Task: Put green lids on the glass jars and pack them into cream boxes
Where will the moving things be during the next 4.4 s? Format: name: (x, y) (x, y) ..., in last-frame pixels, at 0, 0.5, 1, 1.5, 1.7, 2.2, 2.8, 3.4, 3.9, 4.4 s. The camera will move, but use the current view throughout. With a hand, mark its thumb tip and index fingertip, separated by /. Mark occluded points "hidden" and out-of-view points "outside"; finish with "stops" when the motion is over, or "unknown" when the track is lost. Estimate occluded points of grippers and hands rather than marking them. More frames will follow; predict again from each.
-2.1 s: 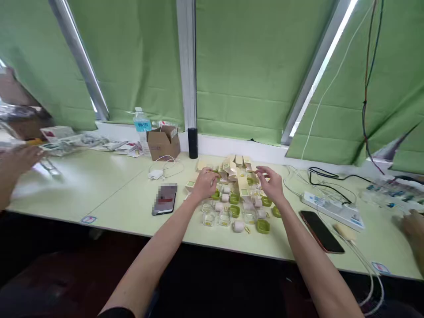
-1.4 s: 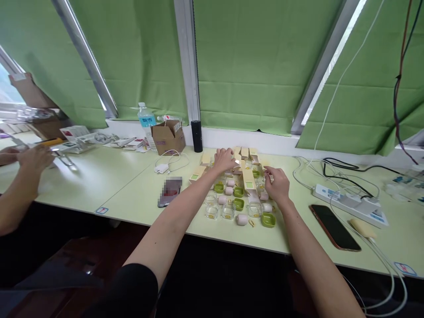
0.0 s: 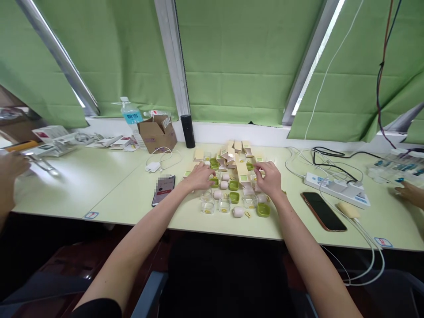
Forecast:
green square lid: (263, 209) (263, 209) (263, 209) (248, 178) (236, 166) (217, 161) (219, 162) (223, 166) (224, 169) (226, 171)
small gold ring handle: (248, 214) (248, 214) (248, 214) (248, 214) (248, 214) (248, 214) (254, 194) (231, 163) hidden hidden
left hand: (214, 183)/(214, 178) (215, 188)/(213, 184) (226, 187)/(225, 185) (248, 185)/(252, 183) (235, 172)/(239, 170) (217, 168)/(218, 160) (219, 172)/(218, 159) (225, 176)/(223, 162) (229, 180)/(228, 164) (231, 181)/(229, 168)
right hand: (256, 169)/(252, 168) (252, 176)/(249, 178) (264, 209)/(264, 212) (255, 184)/(250, 187) (248, 175)/(241, 175) (252, 216)/(253, 218) (254, 194)/(257, 195) (232, 167)/(230, 165) (231, 170)/(225, 170) (232, 172)/(226, 173)

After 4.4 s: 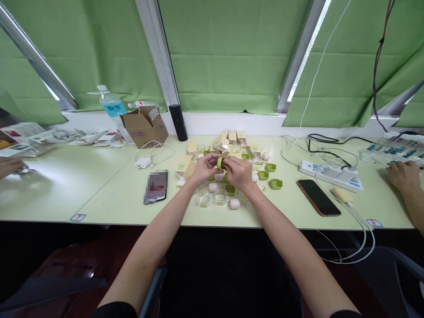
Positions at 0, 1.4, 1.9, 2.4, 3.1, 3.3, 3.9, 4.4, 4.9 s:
green square lid: (220, 163) (221, 160) (222, 159) (222, 159) (220, 160) (220, 160) (219, 160) (219, 160) (216, 154)
left hand: (226, 173)/(224, 159) (223, 159)/(220, 163) (219, 157)/(219, 161) (224, 167)/(225, 154) (221, 167)/(223, 157) (220, 167)/(223, 157) (220, 168)/(222, 158) (219, 168)/(221, 159) (215, 162)/(215, 151)
right hand: (226, 163)/(220, 165) (226, 167)/(223, 155) (227, 166)/(224, 154) (228, 166)/(222, 161) (225, 166)/(218, 162) (227, 166)/(219, 163) (225, 166)/(218, 165) (225, 166)/(217, 165) (231, 171)/(228, 160)

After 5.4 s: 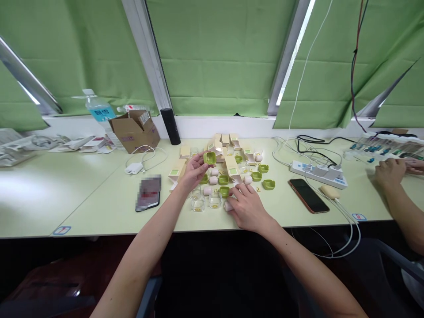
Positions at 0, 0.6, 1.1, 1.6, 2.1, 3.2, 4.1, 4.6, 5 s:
pale pink cylinder: (228, 206) (225, 160) (220, 160) (221, 161) (220, 162) (218, 163) (213, 167) stops
left hand: (208, 165)/(209, 153) (210, 165)/(209, 153) (216, 169)/(213, 155) (218, 170)/(214, 157) (218, 168)/(215, 156) (218, 167)/(216, 153) (216, 165)/(219, 159) (219, 168)/(221, 155) (216, 166)/(220, 158)
right hand: (229, 210)/(229, 206) (221, 160)/(223, 159) (218, 159)/(217, 160) (217, 160)/(217, 161) (218, 160)/(216, 161) (214, 160)/(213, 162) (218, 168)/(210, 161) stops

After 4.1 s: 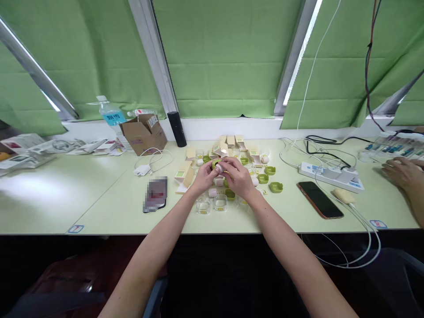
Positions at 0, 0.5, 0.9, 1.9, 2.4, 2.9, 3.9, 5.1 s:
green square lid: (215, 164) (215, 166) (215, 166) (206, 157) (210, 159) (209, 158) (221, 167) (237, 159)
pale pink cylinder: (219, 169) (219, 169) (218, 168) (211, 159) (215, 160) (215, 159) (226, 169) hidden
clear square glass jar: (242, 201) (242, 201) (242, 201) (242, 201) (244, 195) (229, 159) (228, 171) (238, 164)
left hand: (222, 167)/(225, 161) (225, 171)/(227, 157) (222, 168)/(226, 160) (207, 159)/(212, 151) (215, 165)/(216, 154) (215, 165)/(212, 151) (226, 177)/(225, 162) (225, 146)/(210, 141)
right hand: (224, 170)/(215, 163) (224, 170)/(215, 163) (222, 171)/(214, 163) (257, 174)/(255, 170) (245, 196)/(246, 187) (227, 165)/(230, 150) (228, 166)/(227, 165) (239, 158)/(237, 155)

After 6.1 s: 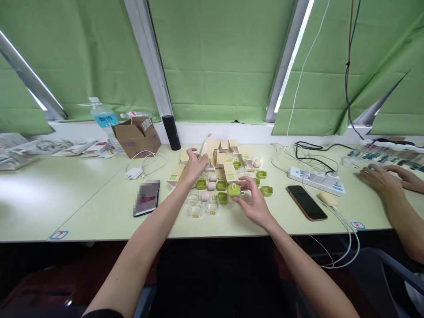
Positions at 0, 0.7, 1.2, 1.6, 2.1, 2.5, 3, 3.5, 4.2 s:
green square lid: (234, 190) (234, 202) stops
small gold ring handle: (234, 187) (234, 194) (235, 199) stops
clear square glass jar: (234, 195) (233, 208) stops
cream cardboard box: (207, 149) (207, 149) (219, 156) (219, 159) (220, 159) (224, 158) (221, 158) (218, 159) (218, 158)
left hand: (204, 156)/(196, 151) (207, 163)/(197, 154) (216, 171)/(212, 160) (214, 173)/(217, 164) (215, 173)/(217, 164) (221, 185)/(222, 159) (218, 174)/(218, 160) (214, 170)/(214, 161) (215, 169)/(214, 161)
right hand: (235, 197)/(238, 181) (228, 188)/(228, 170) (219, 173)/(218, 158) (223, 175)/(221, 162) (223, 173)/(222, 163) (225, 169)/(225, 159) (224, 170)/(223, 160) (223, 171)/(218, 161) (220, 175)/(219, 161)

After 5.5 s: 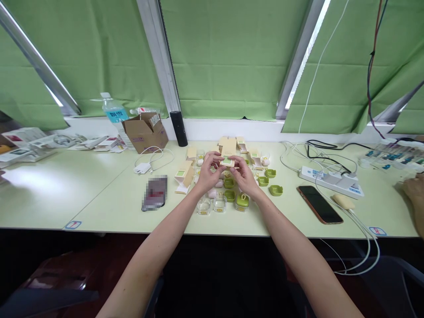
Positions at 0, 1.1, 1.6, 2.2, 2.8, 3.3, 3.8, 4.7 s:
green square lid: (242, 201) (242, 201) (242, 201) (248, 180) (232, 156) (249, 179) (252, 188) (247, 193)
small gold ring handle: (243, 198) (243, 198) (244, 197) (251, 177) (238, 152) (252, 174) (256, 186) (249, 192)
clear square glass jar: (242, 207) (242, 207) (241, 206) (243, 183) (225, 161) (241, 181) (244, 191) (241, 195)
cream cardboard box: (228, 155) (215, 155) (219, 159) (220, 160) (225, 174) (245, 194) (241, 202) (242, 204)
left hand: (225, 165)/(224, 161) (219, 163)/(208, 148) (220, 170)/(215, 152) (215, 169)/(218, 160) (217, 178)/(225, 168) (233, 188)/(238, 165) (238, 200)/(241, 188) (233, 196)/(241, 187)
right hand: (230, 167)/(228, 160) (231, 175)/(227, 160) (244, 209)/(242, 199) (244, 186)/(243, 176) (231, 165)/(228, 150) (247, 187)/(240, 171) (250, 196)/(247, 181) (248, 200)/(244, 190)

